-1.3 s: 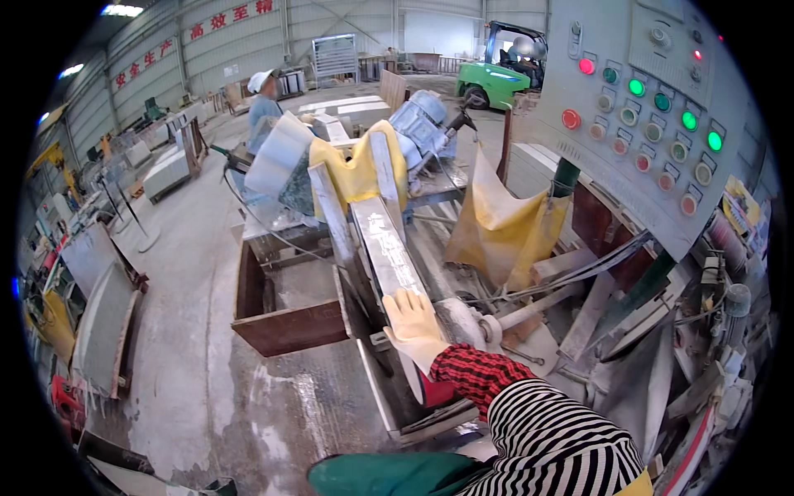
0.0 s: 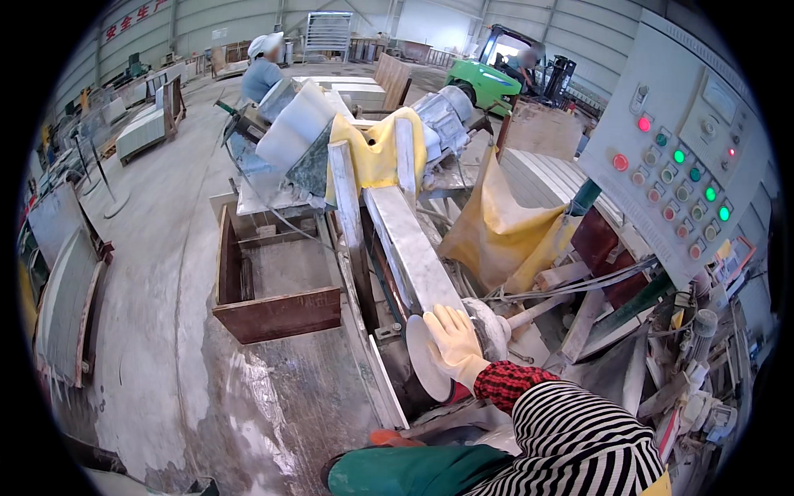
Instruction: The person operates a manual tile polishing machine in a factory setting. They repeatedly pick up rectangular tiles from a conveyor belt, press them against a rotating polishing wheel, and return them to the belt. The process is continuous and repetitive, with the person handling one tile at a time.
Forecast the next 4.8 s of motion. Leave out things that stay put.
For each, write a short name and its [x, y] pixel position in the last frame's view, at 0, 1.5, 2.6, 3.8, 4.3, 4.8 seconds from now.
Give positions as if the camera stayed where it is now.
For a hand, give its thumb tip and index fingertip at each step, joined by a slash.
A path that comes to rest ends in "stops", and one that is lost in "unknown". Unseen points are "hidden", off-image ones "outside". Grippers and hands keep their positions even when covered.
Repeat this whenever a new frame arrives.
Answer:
right hand: [433, 342]/[429, 315] [455, 305]/[438, 289] outside [374, 363]/[362, 352] [414, 282]/[414, 260] [419, 289]/[419, 267]

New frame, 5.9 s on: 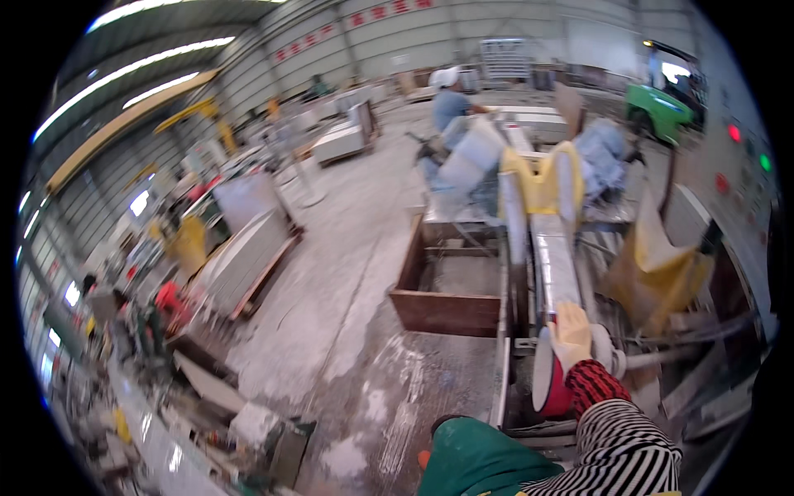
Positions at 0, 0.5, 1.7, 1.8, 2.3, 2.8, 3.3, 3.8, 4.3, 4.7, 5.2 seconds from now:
rectangular grey marble tile: [561, 288] [561, 288] [561, 288] [561, 288] [561, 288] [561, 288] [561, 288] [562, 319] [512, 321] outside outside
left hand: outside outside outside outside outside outside outside outside outside/[322, 495] outside/[329, 481] outside
right hand: [556, 325]/[562, 308] [559, 332]/[566, 315] [559, 344]/[567, 326] [559, 346]/[568, 328] [560, 352]/[568, 333] [559, 359]/[568, 339] [556, 366]/[567, 346] [547, 345]/[568, 318] [550, 339]/[548, 307] [398, 488]/[350, 474] [379, 479]/[350, 465]

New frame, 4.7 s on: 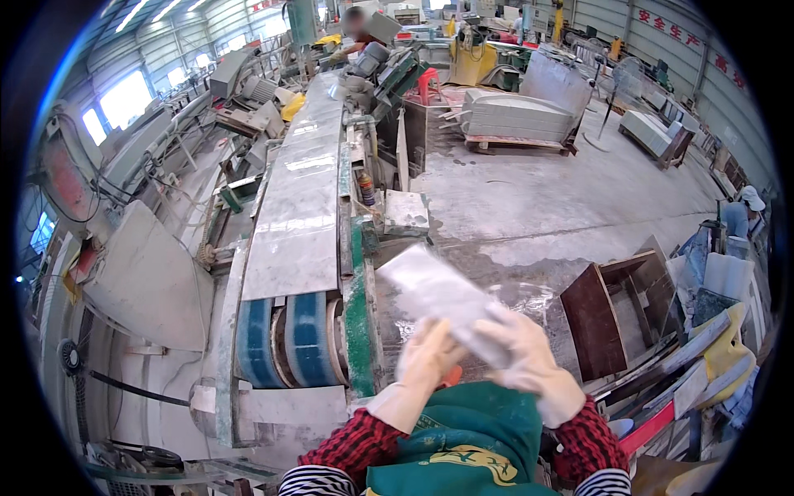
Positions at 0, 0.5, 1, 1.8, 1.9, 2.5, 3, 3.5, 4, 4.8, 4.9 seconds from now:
rectangular grey marble tile: [444, 299] [289, 326] [285, 312] [285, 305] [285, 305] [283, 307] [295, 294] stops
left hand: [443, 326]/[445, 310] [282, 340]/[278, 332] [280, 324]/[280, 321] [281, 315]/[285, 314] [281, 314]/[285, 315] [283, 325]/[279, 330] [386, 342]/[384, 325] [384, 340]/[381, 328] stops
right hand: [488, 375]/[485, 327] [474, 352]/[475, 319] [598, 362]/[605, 349] [606, 374]/[611, 364] [606, 375]/[610, 366] [618, 383]/[627, 372] [652, 407]/[662, 402] [647, 409]/[658, 404] [641, 413]/[654, 406] [634, 419]/[650, 410] [634, 419]/[649, 410]

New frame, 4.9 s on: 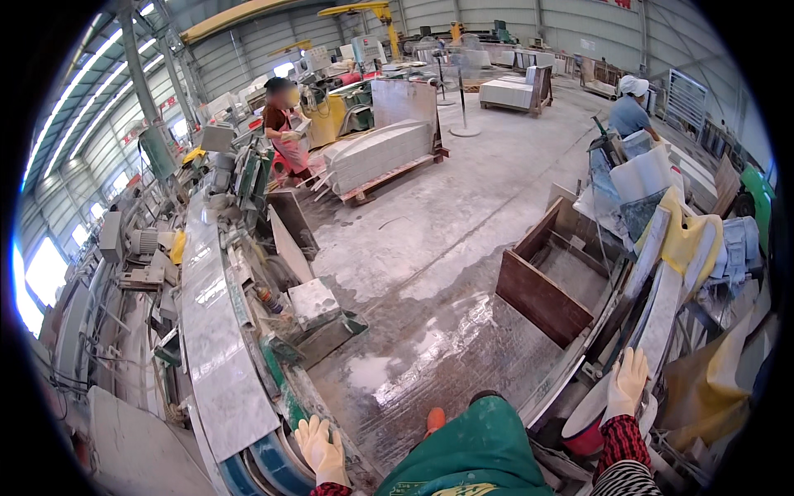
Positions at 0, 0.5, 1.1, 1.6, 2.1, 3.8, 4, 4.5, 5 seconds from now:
rectangular grey marble tile: [650, 345] [650, 345] [650, 345] [650, 345] [650, 358] [245, 465] [245, 454] [240, 445] [237, 446]
left hand: [335, 436]/[326, 425] [333, 433]/[327, 422] [334, 430]/[326, 421] [330, 430]/[322, 421] [333, 429]/[324, 422] [254, 476]/[251, 470] [251, 462]/[251, 460] [248, 451]/[251, 446] [251, 450]/[258, 452]
right hand: [622, 366]/[632, 350] [617, 379]/[629, 365] [608, 379]/[621, 370] [605, 380]/[626, 366] [620, 377]/[642, 368] [419, 410]/[404, 384] [496, 371]/[488, 350] [564, 363]/[561, 346] [553, 374]/[548, 360]

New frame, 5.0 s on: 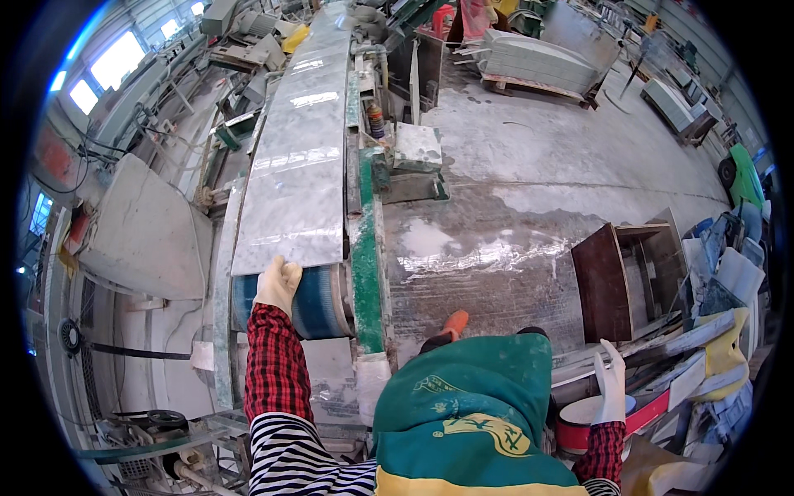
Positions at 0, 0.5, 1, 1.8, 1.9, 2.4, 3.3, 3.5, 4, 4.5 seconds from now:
rectangular grey marble tile: [288, 250] [352, 199] stops
left hand: [283, 261]/[289, 266] [339, 262]/[330, 248] [399, 281]/[393, 252] [394, 271]/[388, 255] [392, 270]/[387, 254] [389, 271]/[383, 256] [397, 274]/[390, 261] stops
right hand: [598, 357]/[602, 342] [640, 370]/[652, 364] [650, 394]/[658, 390] [647, 393]/[657, 393] [645, 393]/[657, 392] [638, 393]/[656, 394] [635, 402]/[655, 399] [634, 402]/[655, 400] [624, 403]/[640, 402] [620, 406]/[637, 403]

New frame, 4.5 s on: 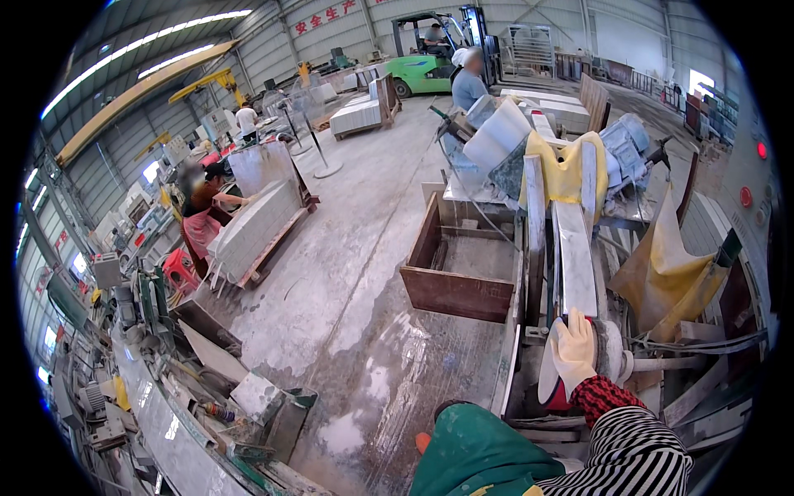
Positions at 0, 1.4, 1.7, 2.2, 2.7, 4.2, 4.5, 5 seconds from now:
rectangular grey marble tile: [579, 301] [581, 279] [579, 297] [583, 299] [322, 445] outside outside outside
left hand: outside/[317, 495] outside/[311, 494] outside/[313, 494] outside/[312, 491] [347, 459]/[341, 440] outside outside outside
right hand: [556, 342]/[562, 323] [563, 312]/[576, 291] [565, 340]/[578, 310] [565, 342]/[583, 306] [398, 447]/[351, 444] [545, 327]/[540, 308] [544, 334]/[539, 316] [541, 316]/[541, 304]

